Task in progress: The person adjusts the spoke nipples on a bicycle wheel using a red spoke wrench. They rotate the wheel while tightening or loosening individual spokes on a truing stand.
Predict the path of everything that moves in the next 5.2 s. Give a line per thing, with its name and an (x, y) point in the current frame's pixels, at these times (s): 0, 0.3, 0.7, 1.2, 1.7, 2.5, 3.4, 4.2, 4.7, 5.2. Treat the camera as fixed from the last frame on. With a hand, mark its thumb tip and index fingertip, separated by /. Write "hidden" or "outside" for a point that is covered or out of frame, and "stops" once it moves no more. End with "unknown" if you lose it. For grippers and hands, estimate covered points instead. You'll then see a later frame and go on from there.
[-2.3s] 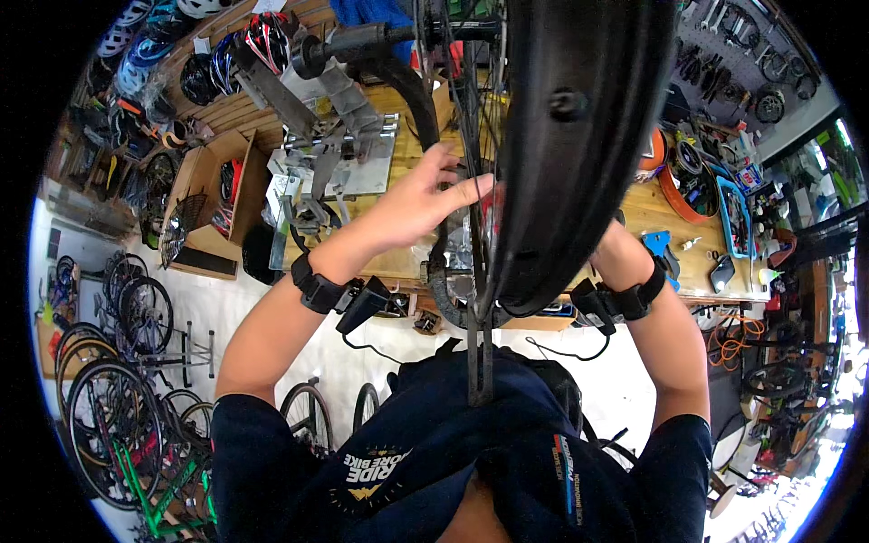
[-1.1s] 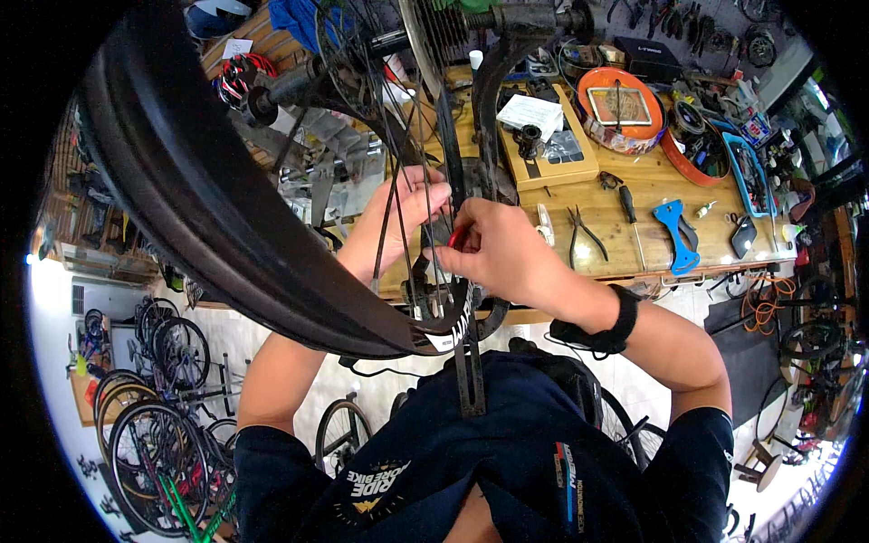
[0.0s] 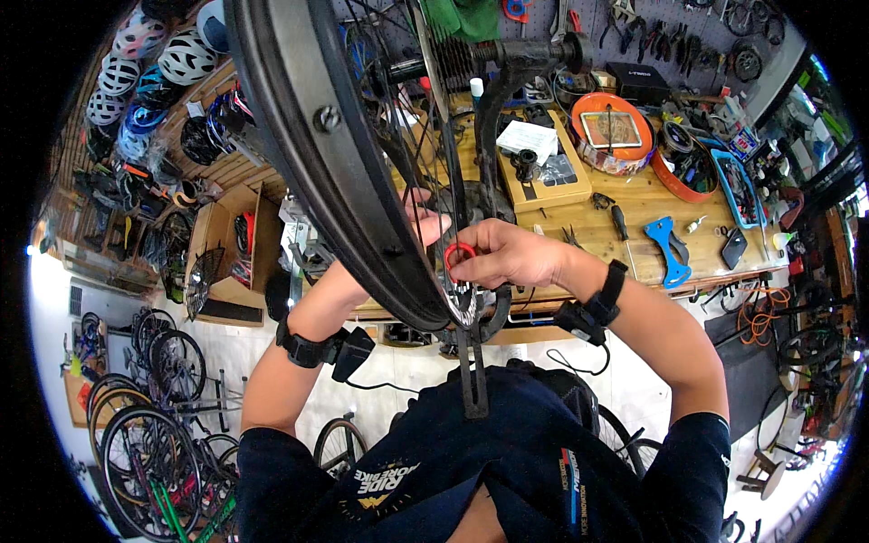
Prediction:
black bicycle wheel: (356, 163) (392, 168) (479, 176) (484, 198) (489, 205) (490, 192) (491, 185) (487, 181) (495, 178) (529, 163)
red spoke wrench: (459, 255) (471, 252) (464, 247) (455, 242) (455, 261) (463, 229) (463, 247) (461, 259) hidden hidden
left hand: (441, 216)/(434, 199) (458, 252)/(453, 265) (484, 248)/(474, 264) (477, 254)/(490, 237) (455, 258)/(473, 248) (481, 239)/(466, 241) (452, 238)/(449, 224) (458, 202)/(460, 190) (462, 199)/(463, 192) (469, 209)/(466, 176)
right hand: (451, 274)/(458, 279) (466, 283)/(474, 265) (482, 275)/(485, 256) (507, 252)/(512, 249) (553, 277)/(553, 272) (464, 248)/(474, 246) (461, 248)/(476, 244) (475, 248)/(479, 240) (491, 274)/(495, 267) (526, 235)/(518, 225)

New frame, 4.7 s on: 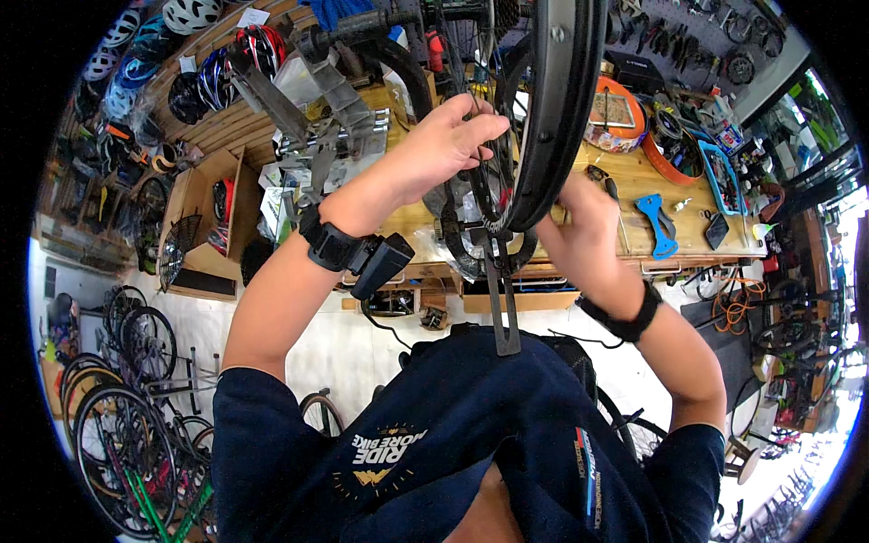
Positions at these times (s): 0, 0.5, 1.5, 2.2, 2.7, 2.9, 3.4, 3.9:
black bicycle wheel: (543, 109) (558, 112) (550, 125) (550, 99) (522, 109) (530, 123) (546, 157) (553, 118)
red spoke wrench: hidden hidden (586, 196) (635, 237) (635, 267) (631, 279) (610, 292) (610, 251)
left hand: (508, 125)/(499, 126) (494, 150)/(488, 123) (497, 111)/(493, 127) outside/(513, 7) outside unknown
right hand: (530, 199)/(535, 192) (557, 172)/(550, 162) (585, 185)/(578, 181) (636, 222)/(631, 218) (636, 252)/(631, 248) (632, 264)/(629, 259) (613, 276)/(607, 272) (612, 237)/(605, 235)

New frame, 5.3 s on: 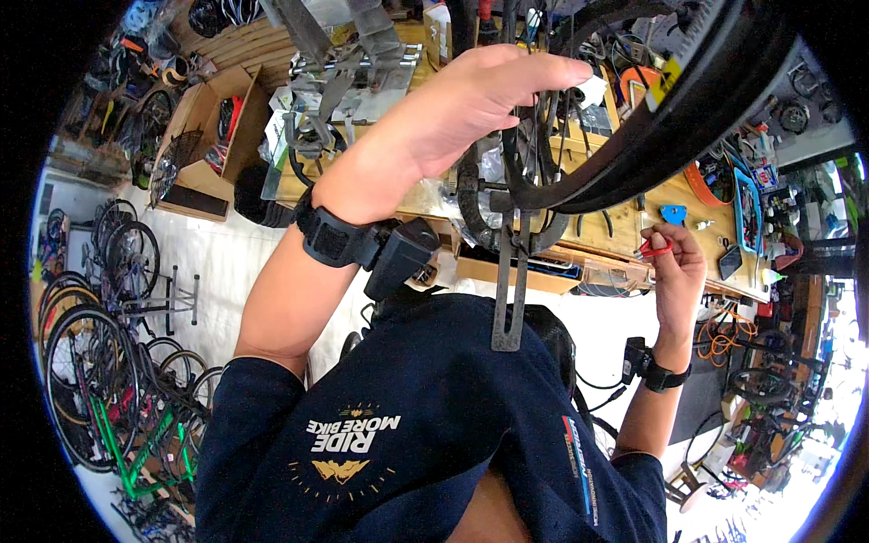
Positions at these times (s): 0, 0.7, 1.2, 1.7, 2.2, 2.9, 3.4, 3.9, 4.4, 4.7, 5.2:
black bicycle wheel: (659, 109) (610, 31) (627, 28) (649, 33) (670, 79) (664, 90) stops
red spoke wrench: (656, 248) (614, 206) (566, 167) (546, 157) (520, 164) (532, 147) (534, 135) (526, 147) (519, 132) (519, 140) (517, 156)
left hand: (580, 71)/(565, 103) (593, 109)/(555, 127) (586, 116)/(551, 129) (575, 110)/(554, 117) (547, 142)/(510, 141) (536, 141)/(558, 133) (553, 145)/(531, 121) (532, 150)/(551, 144) (543, 156)/(505, 152) (563, 155)/(534, 146) (513, 136)/(531, 137)
right hand: (658, 235)/(656, 226) (576, 123)/(561, 122) (555, 144)/(553, 138) (529, 159)/(525, 139) (532, 169)/(535, 146) (615, 176)/(608, 167) (619, 193)/(611, 185) (624, 212)/(617, 201) (619, 212)/(613, 203) (612, 207)/(606, 198) (609, 204)/(603, 193)

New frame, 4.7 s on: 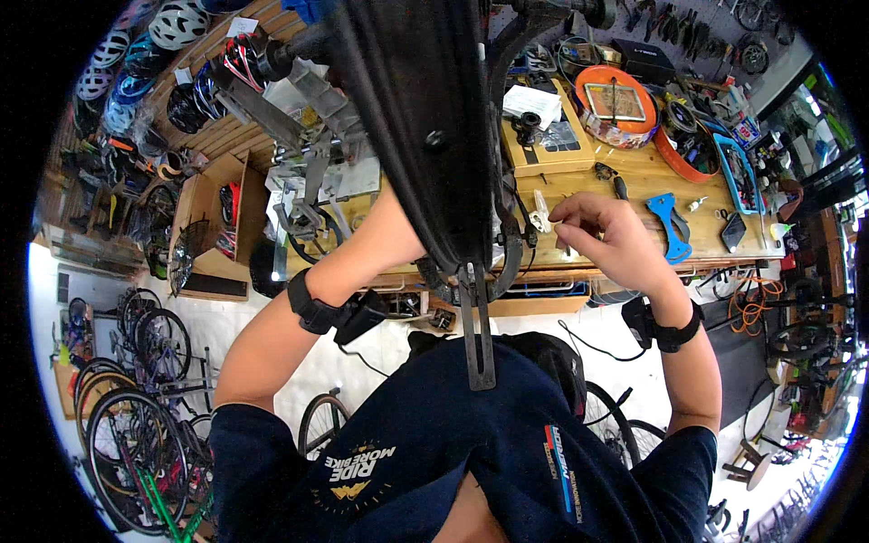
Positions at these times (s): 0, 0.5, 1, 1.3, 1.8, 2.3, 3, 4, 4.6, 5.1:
black bicycle wheel: (424, 129) (424, 129) (424, 129) (325, 88) (314, 103) (337, 107) (367, 108) (475, 114) (529, 100) (548, 28)
red spoke wrench: (459, 196) (457, 213) (460, 210) (467, 176) (490, 193) (474, 197) (458, 198) hidden (472, 186) (467, 188)
left hand: (494, 202)/(472, 199) (446, 198)/(469, 190) (456, 199)/(470, 192) (392, 118)/(433, 126) (450, 152)/(440, 121) (455, 153)/(441, 122) (458, 156)/(441, 122) (457, 159)/(452, 171) (489, 200)/(477, 192) (493, 193)/(481, 195)
right hand: (564, 230)/(559, 223) (561, 228)/(555, 219) (489, 208)/(487, 204) (469, 180)/(466, 178) (489, 198)/(482, 178) (464, 213)/(475, 194) (446, 213)/(469, 199) (464, 211)/(467, 172) (513, 209)/(511, 184) (541, 210)/(542, 195)

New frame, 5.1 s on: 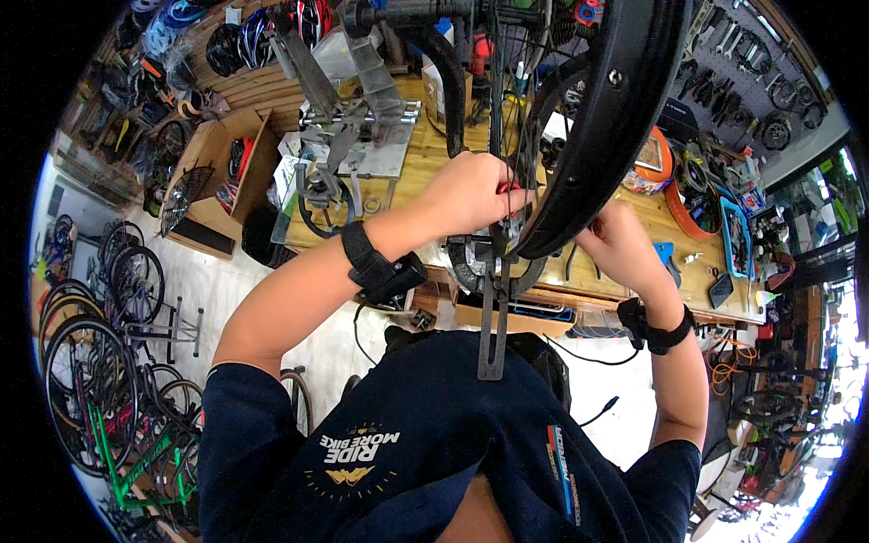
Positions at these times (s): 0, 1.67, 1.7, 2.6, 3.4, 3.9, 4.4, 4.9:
black bicycle wheel: (597, 122) (597, 122) (597, 122) (619, 70) (616, 110) (565, 118) (459, 101) (391, 75)
red spoke wrench: (508, 189) (531, 192) (533, 192) hidden (512, 195) (500, 195) (510, 201) (516, 161)
left hand: (532, 199)/(517, 199) (530, 208)/(530, 185) (531, 207)/(530, 184) (482, 200)/(487, 193) (522, 215)/(512, 204) (527, 209)/(491, 203) (495, 200)/(497, 198) (502, 139)/(491, 118)
right hand: (570, 224)/(574, 212) (549, 201)/(550, 191) (549, 202)/(550, 191) (499, 199)/(519, 193) (562, 201)/(565, 178) (528, 187)/(528, 176) (523, 200)/(519, 191) (532, 154)/(530, 149)

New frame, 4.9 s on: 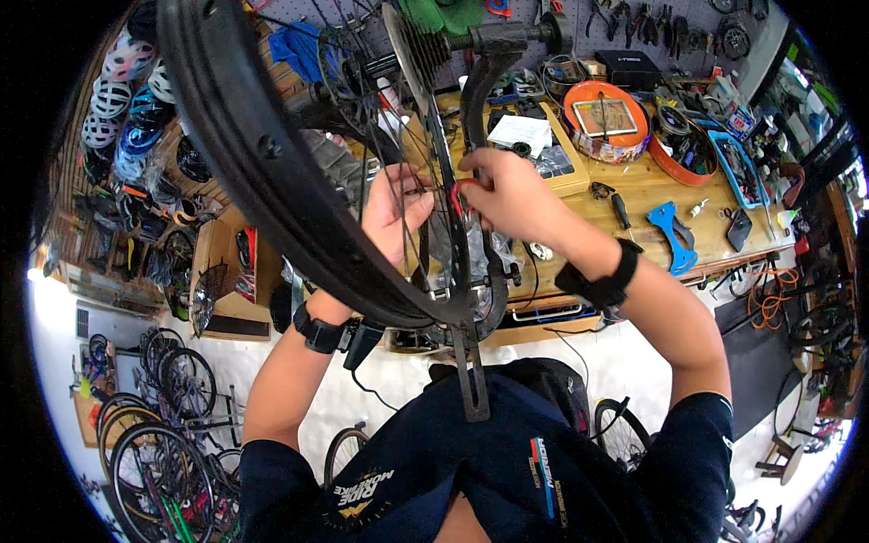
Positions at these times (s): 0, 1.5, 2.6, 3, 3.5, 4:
red spoke wrench: (459, 198) (445, 239) (454, 250) (454, 258) (456, 250) (458, 242)
left hand: (430, 189)/(420, 167) (431, 193)/(422, 172) (459, 247)/(459, 250) (455, 247)/(457, 244) (464, 246)/(470, 230) (457, 240)/(472, 225)
right hand: (471, 186)/(470, 180) (426, 255)/(454, 232) (528, 243)/(534, 225) (536, 243)/(538, 230) (540, 248)/(545, 237) (522, 264)/(526, 252)

